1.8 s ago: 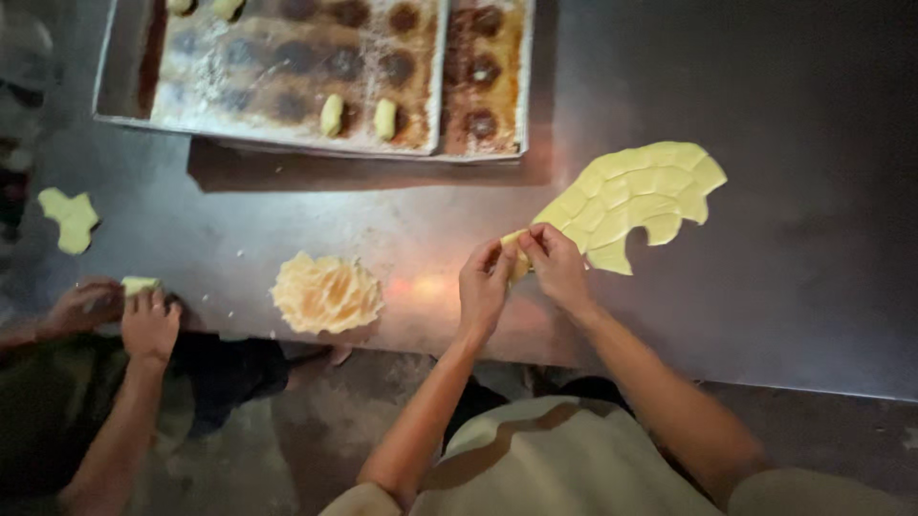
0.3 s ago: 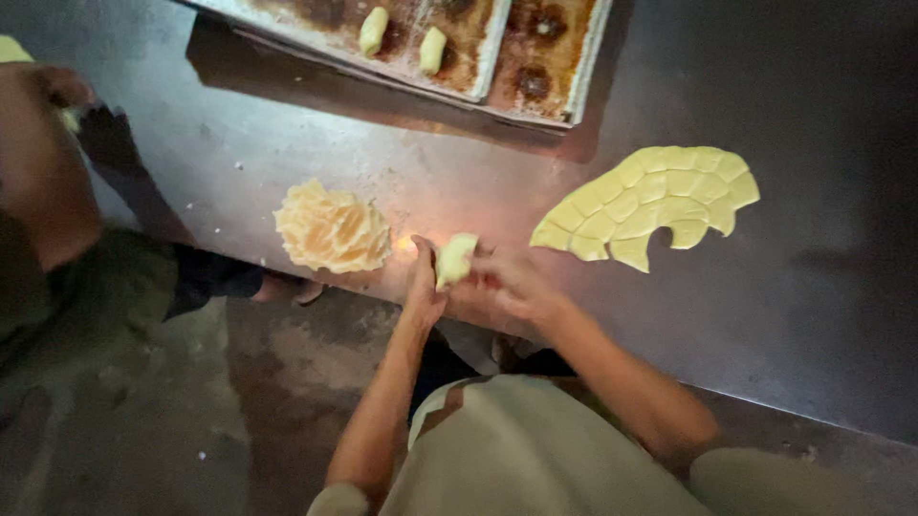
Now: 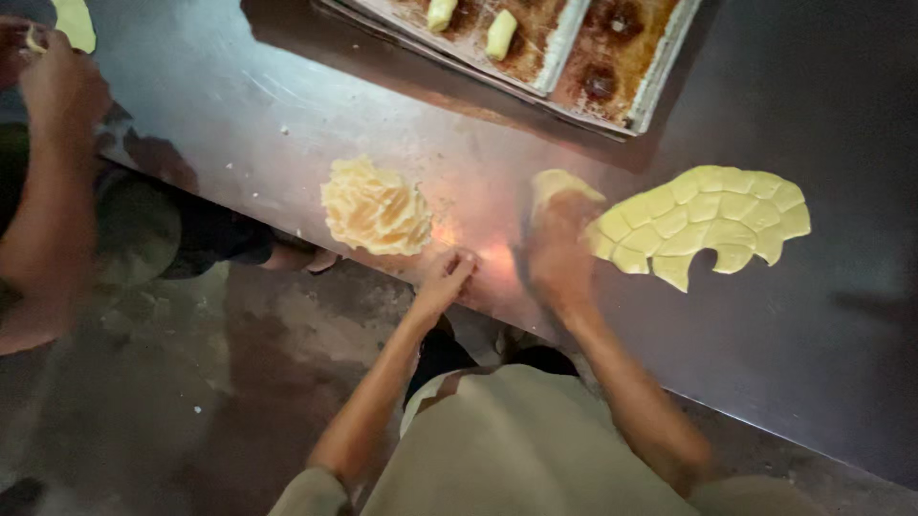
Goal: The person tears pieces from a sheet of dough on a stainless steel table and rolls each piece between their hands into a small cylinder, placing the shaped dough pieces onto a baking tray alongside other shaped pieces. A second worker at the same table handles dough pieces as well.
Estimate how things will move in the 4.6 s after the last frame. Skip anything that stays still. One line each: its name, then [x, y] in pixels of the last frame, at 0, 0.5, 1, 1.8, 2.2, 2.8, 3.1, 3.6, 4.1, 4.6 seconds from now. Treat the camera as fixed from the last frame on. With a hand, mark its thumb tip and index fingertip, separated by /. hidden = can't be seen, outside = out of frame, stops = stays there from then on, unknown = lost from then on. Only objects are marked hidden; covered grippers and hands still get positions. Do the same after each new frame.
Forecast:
small yellow dough piece: [562, 189] [533, 218] [533, 218] [530, 224] [531, 226] [526, 248] [520, 249] [526, 130] outside outside
left hand: [467, 260]/[474, 269] [414, 284]/[424, 285] [483, 288]/[483, 288] [531, 223]/[517, 200] [512, 251]/[522, 221] [509, 278]/[511, 258] [496, 275]/[491, 252] [401, 285]/[412, 268] [455, 276]/[472, 269] [577, 321]/[589, 319]
right hand: [532, 258]/[551, 222] [389, 198]/[388, 179] [542, 215]/[532, 206] [530, 199]/[527, 187] [540, 244]/[538, 227] [543, 274]/[546, 247] [529, 257]/[519, 239] outside [661, 227]/[684, 223] [715, 246]/[735, 257]

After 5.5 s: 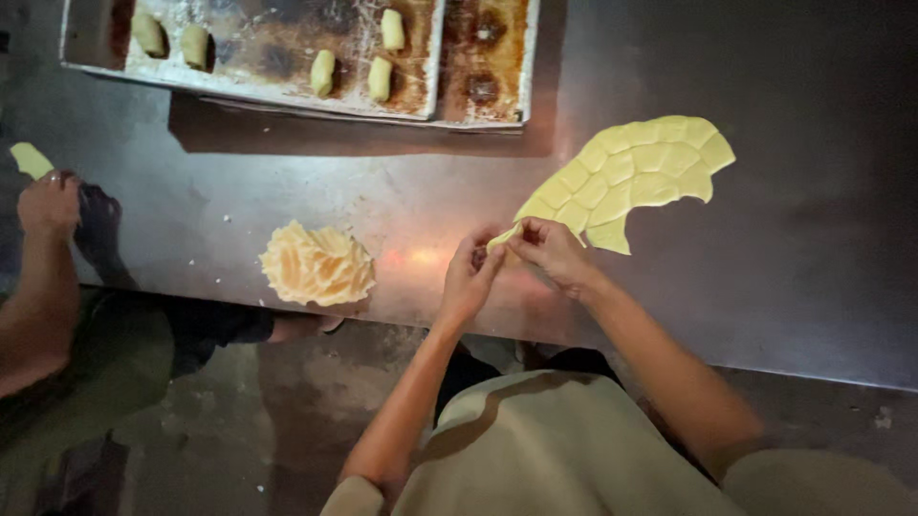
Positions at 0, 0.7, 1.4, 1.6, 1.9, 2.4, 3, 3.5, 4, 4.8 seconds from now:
small yellow dough piece: [503, 238] [446, 224] [453, 217] [455, 215] [450, 218] [450, 218] [458, 212] [462, 229] [480, 261] hidden
left hand: [497, 246]/[495, 229] [413, 201]/[442, 218] [412, 292]/[430, 294] [390, 308]/[408, 305] [374, 318]/[391, 315] [392, 315]/[407, 311] [469, 231]/[469, 212] [458, 237]/[450, 214] [459, 284]/[462, 276] [332, 327]/[335, 312]
right hand: [509, 241]/[511, 243] [480, 166]/[461, 204] [494, 228]/[509, 191] [446, 268]/[448, 236] [313, 232]/[299, 212] [392, 235]/[384, 219] [470, 200]/[467, 180] [479, 252]/[468, 240] [506, 274]/[502, 259] unknown

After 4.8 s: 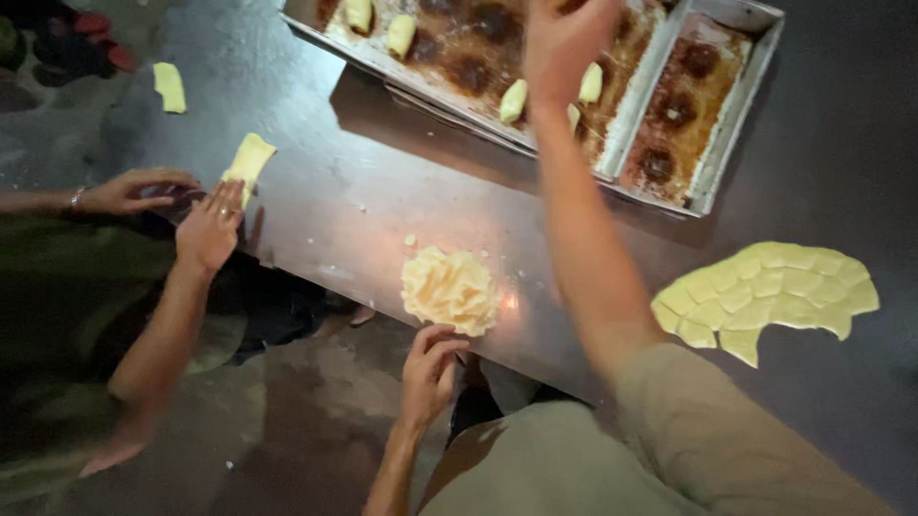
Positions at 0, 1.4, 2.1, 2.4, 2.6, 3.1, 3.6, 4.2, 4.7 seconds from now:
small yellow dough piece: hidden [874, 351] [636, 308] [586, 301] [586, 298] [544, 322] [576, 274] [573, 292] [573, 292]
left hand: [451, 358]/[464, 345] [619, 391]/[635, 389] [649, 311]/[650, 304] [604, 315]/[596, 301] [590, 314]/[587, 308] [526, 283]/[547, 296] [536, 345]/[541, 340] [747, 286]/[726, 248] [721, 301]/[704, 283]

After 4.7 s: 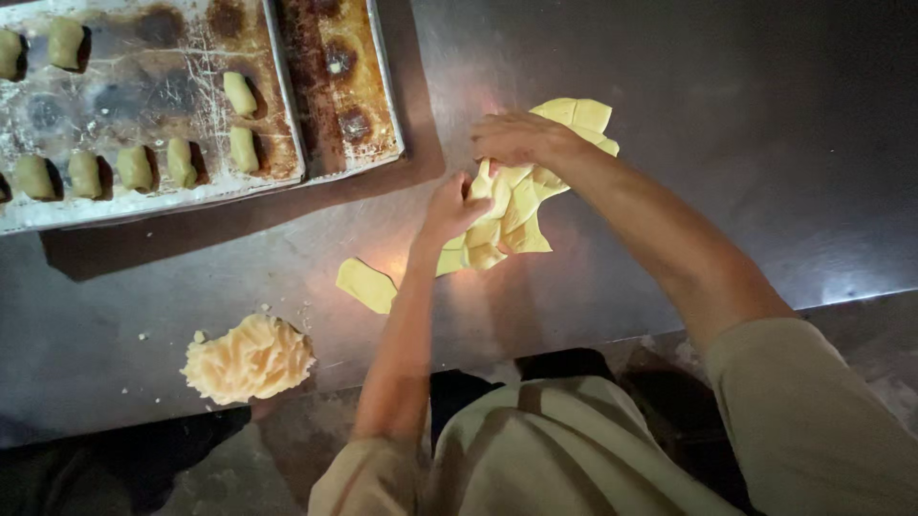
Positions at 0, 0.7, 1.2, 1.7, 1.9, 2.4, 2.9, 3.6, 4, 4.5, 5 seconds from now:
scored strip of yellow dough: [485, 215] [486, 222] [472, 229] [491, 229] [494, 232] [432, 273] [336, 326] [78, 318] outside stops
left hand: [494, 200]/[473, 191] [474, 224]/[475, 219] [488, 197]/[471, 184] [505, 208]/[487, 195] [501, 226]/[492, 206] [430, 265]/[440, 251] [375, 322]/[368, 289] [108, 290]/[24, 291] [363, 283]/[340, 258] [502, 211]/[493, 194] [537, 181]/[511, 198]
right hand: [491, 182]/[476, 166] [484, 188]/[480, 184] [533, 192]/[542, 189] [512, 190]/[507, 176] [501, 188]/[483, 182] [474, 246]/[466, 239] [403, 318]/[381, 294] [380, 262]/[369, 243] [572, 235]/[576, 229] [509, 217]/[523, 213] [536, 190]/[527, 169]

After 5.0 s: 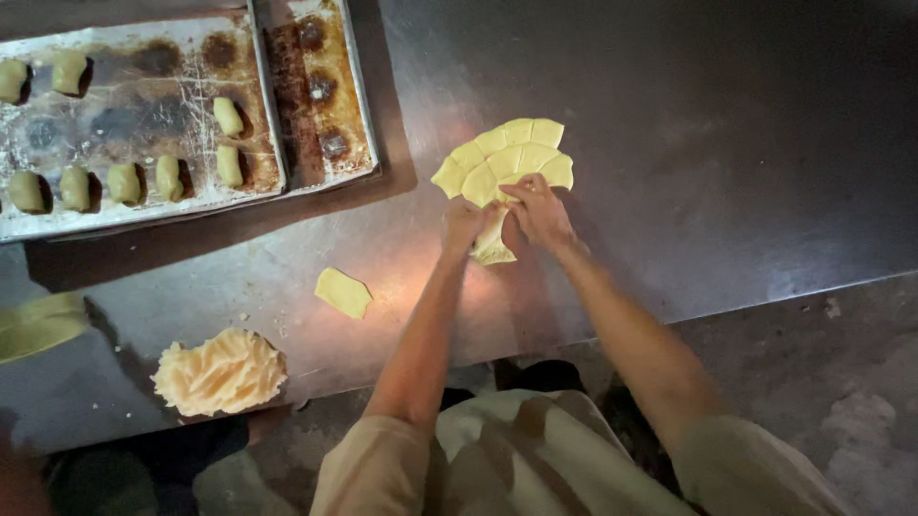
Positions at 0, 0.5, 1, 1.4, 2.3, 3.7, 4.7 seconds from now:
small yellow dough piece: [343, 292] [343, 292] [343, 292] [343, 292] [340, 299] [374, 287] [373, 276]
triangular yellow dough piece: [492, 239] [471, 277] [213, 257] [188, 276] stops
left hand: [508, 194]/[485, 210] [464, 292]/[462, 285] [220, 277]/[205, 263] [181, 301]/[156, 283] [332, 302]/[323, 284] [392, 315]/[374, 289] [364, 356]/[365, 342]
right hand: [507, 201]/[498, 183] [478, 267]/[471, 256] [469, 265]/[468, 255] [461, 262]/[463, 254] [350, 296]/[346, 285] [343, 271]/[338, 264] [355, 267]/[338, 259]

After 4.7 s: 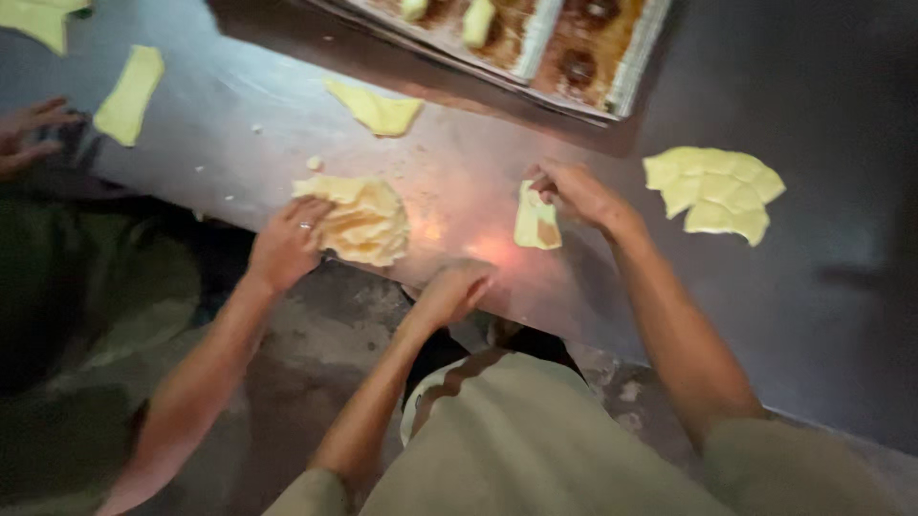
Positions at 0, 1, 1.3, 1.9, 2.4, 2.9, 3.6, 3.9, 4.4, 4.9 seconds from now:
small yellow dough piece: [538, 216] [535, 224] [536, 233] [537, 239] [531, 248] [538, 256] [493, 198] [508, 49] outside outside
left hand: [486, 281]/[492, 268] [527, 216]/[518, 193] [531, 213]/[520, 191] [518, 249]/[531, 221] [516, 277]/[523, 242] [532, 265]/[531, 246] [456, 253]/[464, 229] [388, 303]/[395, 272] [356, 300]/[367, 265] [376, 285]/[389, 260]
right hand: [529, 198]/[515, 181] [527, 199]/[527, 182] [536, 213]/[525, 206] [543, 245]/[542, 228] [533, 267]/[536, 228] [537, 262]/[539, 248] [505, 209]/[497, 193] [501, 54]/[507, 35] outside [478, 105]/[480, 101]

